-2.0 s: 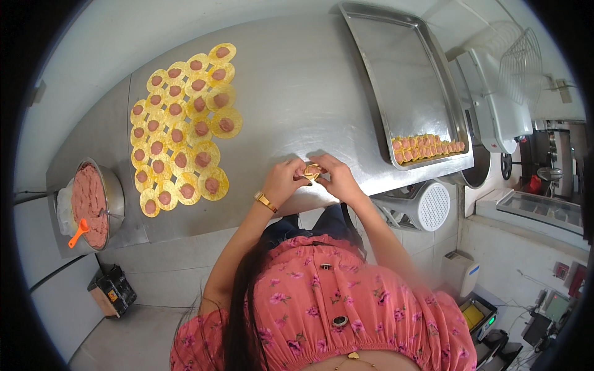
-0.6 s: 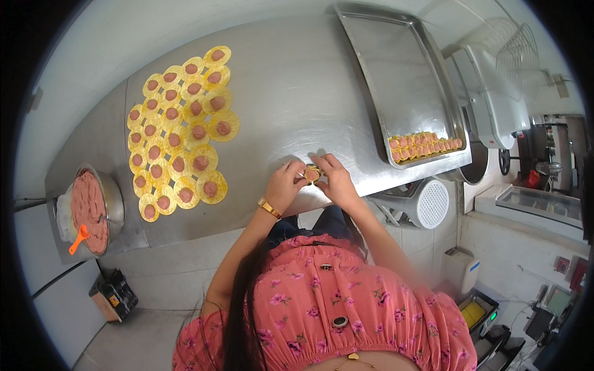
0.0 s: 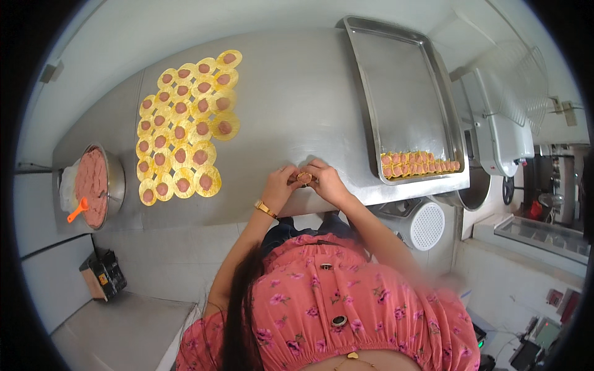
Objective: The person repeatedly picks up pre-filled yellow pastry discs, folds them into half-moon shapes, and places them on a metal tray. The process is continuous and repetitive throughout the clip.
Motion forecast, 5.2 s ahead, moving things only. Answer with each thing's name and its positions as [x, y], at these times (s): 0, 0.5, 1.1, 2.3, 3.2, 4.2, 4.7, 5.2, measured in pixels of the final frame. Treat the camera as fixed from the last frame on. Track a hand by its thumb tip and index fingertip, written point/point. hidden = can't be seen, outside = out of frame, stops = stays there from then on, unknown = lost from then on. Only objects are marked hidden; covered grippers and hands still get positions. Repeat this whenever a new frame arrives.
yellow pastry wrapper with pink filling: [303, 177] [332, 170] [430, 150] [427, 157] hidden hidden [434, 156] [434, 156]
yellow pastry wrapper with pink filling: [167, 79] [167, 79] [167, 79] [167, 79] [167, 79] [212, 96] [315, 180] [316, 179]
left hand: [302, 181]/[297, 172] [293, 188]/[289, 178] [328, 188]/[327, 178] [326, 204]/[326, 195] [155, 93]/[154, 93] [193, 95]/[203, 91] [300, 179]/[305, 171] [307, 184]/[307, 179]
right hand: [307, 180]/[301, 169] [329, 173]/[321, 166] [429, 154]/[422, 149] [429, 157]/[418, 150] [419, 158]/[409, 147] [315, 135]/[308, 127] [329, 177]/[325, 174] [326, 181]/[323, 173]

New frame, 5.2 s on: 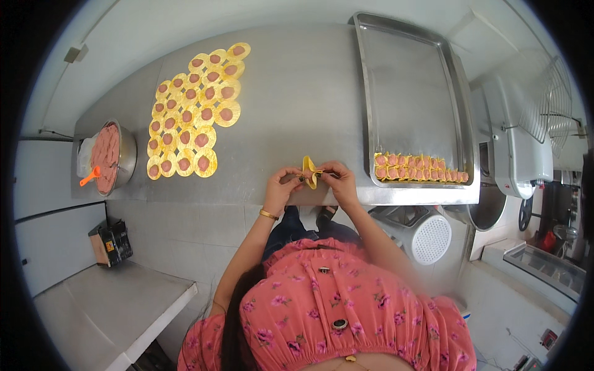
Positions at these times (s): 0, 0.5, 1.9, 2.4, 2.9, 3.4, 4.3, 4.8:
yellow pastry wrapper with pink filling: [309, 173] [318, 170] [322, 189] [322, 187] [324, 189] [326, 185] [391, 169] [437, 155]
left hand: [299, 177]/[300, 172] [307, 182]/[304, 175] [319, 196]/[312, 185] [318, 197]/[316, 182] [322, 195]/[316, 187] [322, 188]/[321, 179] [376, 178]/[378, 166] [362, 191]/[366, 179]
right hand: [320, 176]/[317, 167] [330, 177]/[331, 169] [327, 194]/[324, 181] [324, 196]/[323, 183] [327, 197]/[326, 183] [329, 192]/[329, 179] [397, 177]/[394, 163] [441, 159]/[438, 154]

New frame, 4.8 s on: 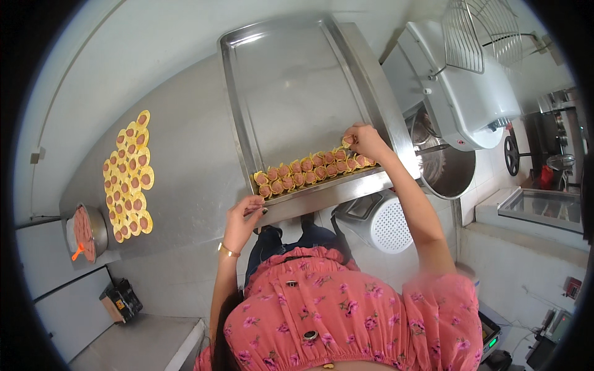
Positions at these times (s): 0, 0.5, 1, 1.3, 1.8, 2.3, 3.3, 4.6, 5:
yellow pastry wrapper with pink filling: [348, 141] [352, 150] [349, 152] [339, 155] stops
yellow pastry wrapper with pink filling: [121, 139] [121, 139] [121, 139] [121, 139] [121, 139] [121, 139] [175, 176] [209, 200] [222, 205]
left hand: [260, 212]/[261, 199] [262, 214]/[262, 204] [250, 219]/[250, 210] [238, 222]/[237, 214] [184, 222]/[183, 216] [160, 283]/[160, 281] [165, 190]/[168, 181] [209, 207]/[205, 205] [215, 214]/[212, 209]
right hand: [354, 144]/[349, 139] [359, 153]/[348, 149] [362, 151]/[348, 144] [360, 152]/[350, 145] [220, 106]/[211, 105] [138, 122]/[138, 119] [178, 163]/[174, 166] [213, 211]/[209, 200] [230, 207]/[226, 198]

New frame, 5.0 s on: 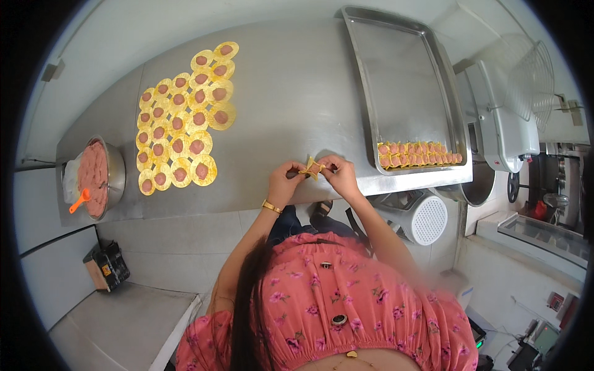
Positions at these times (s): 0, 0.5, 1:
left hand: [303, 176]/[301, 169] [313, 179]/[308, 168] [316, 179]/[309, 171]

